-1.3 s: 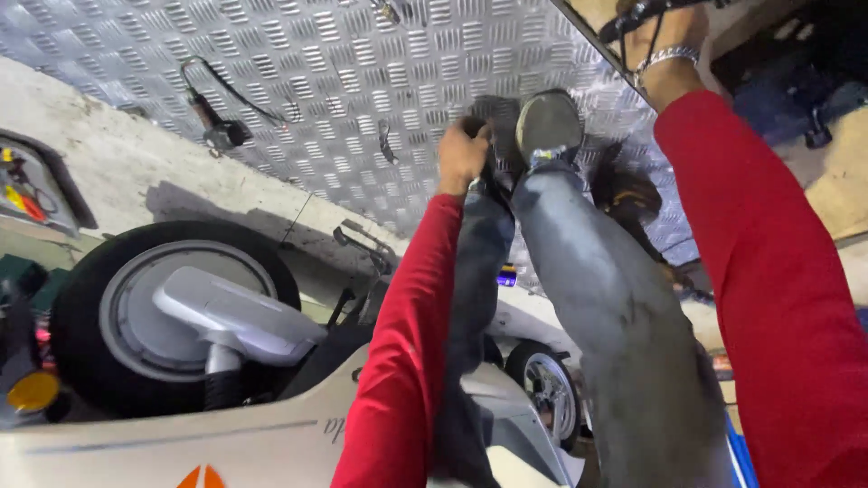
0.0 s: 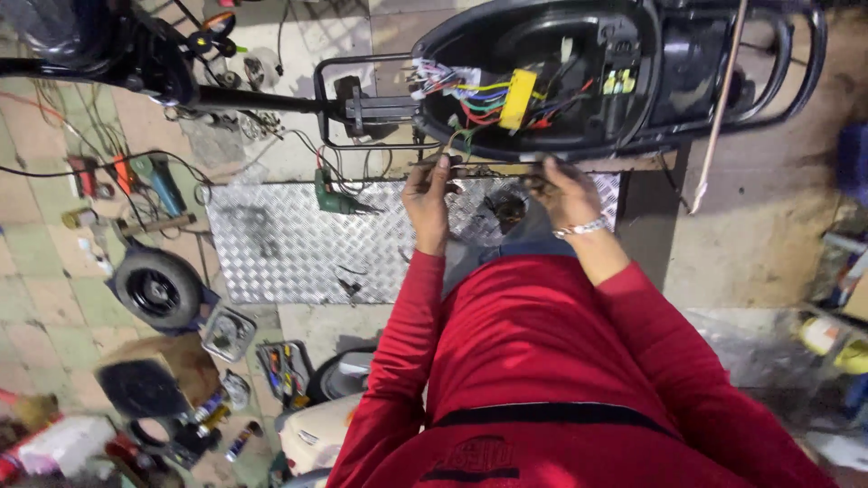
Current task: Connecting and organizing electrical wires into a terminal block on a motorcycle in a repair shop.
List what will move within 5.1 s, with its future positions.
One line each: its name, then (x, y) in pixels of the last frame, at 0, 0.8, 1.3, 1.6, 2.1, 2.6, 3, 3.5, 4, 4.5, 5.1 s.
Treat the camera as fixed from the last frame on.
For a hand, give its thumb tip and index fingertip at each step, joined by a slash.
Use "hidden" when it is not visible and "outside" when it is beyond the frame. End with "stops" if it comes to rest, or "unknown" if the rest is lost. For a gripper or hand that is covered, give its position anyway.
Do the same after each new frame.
bundle of multicolored wires: (480, 102) (493, 84) (478, 103) (479, 106) (479, 99) (486, 101) (482, 101) (485, 100) (480, 106) (480, 109) (482, 101)
left hand: (447, 160)/(445, 162) (471, 91)/(472, 83) (470, 111)/(465, 108) (475, 112)/(464, 109) (489, 108)/(487, 101) (475, 107)/(477, 104) (548, 141)/(548, 131) (499, 120)/(491, 109) (497, 123)/(499, 119) (506, 117)/(508, 118) (487, 115)/(490, 114)
right hand: (542, 163)/(542, 165) (526, 134)/(528, 116) (525, 136)/(524, 122) (526, 129)/(526, 123) (523, 119)/(523, 123) (520, 125)/(527, 123) (536, 115)/(536, 118) (546, 132)/(551, 132) (537, 128)/(537, 124) (531, 122)/(530, 119) (537, 130)/(535, 123)

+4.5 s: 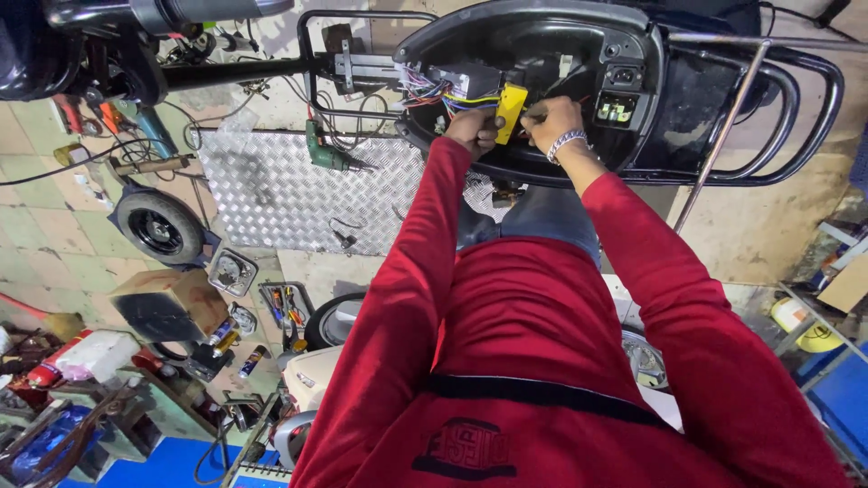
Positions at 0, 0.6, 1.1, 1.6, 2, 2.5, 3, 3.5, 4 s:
left hand: (497, 113)/(500, 113) (472, 122)/(476, 117) (507, 125)/(493, 119) (512, 126)/(506, 123) (513, 127)/(505, 125) (514, 128)/(507, 125) (518, 135)/(510, 133) (512, 138)/(502, 141) (508, 119)/(503, 131)
right hand: (523, 122)/(523, 118) (528, 132)/(527, 123) (516, 140)/(516, 131) (520, 141)/(524, 130) (521, 140)/(523, 130) (524, 138)/(525, 128) (518, 143)/(521, 138) (516, 149)/(517, 144) (506, 175)/(506, 171)

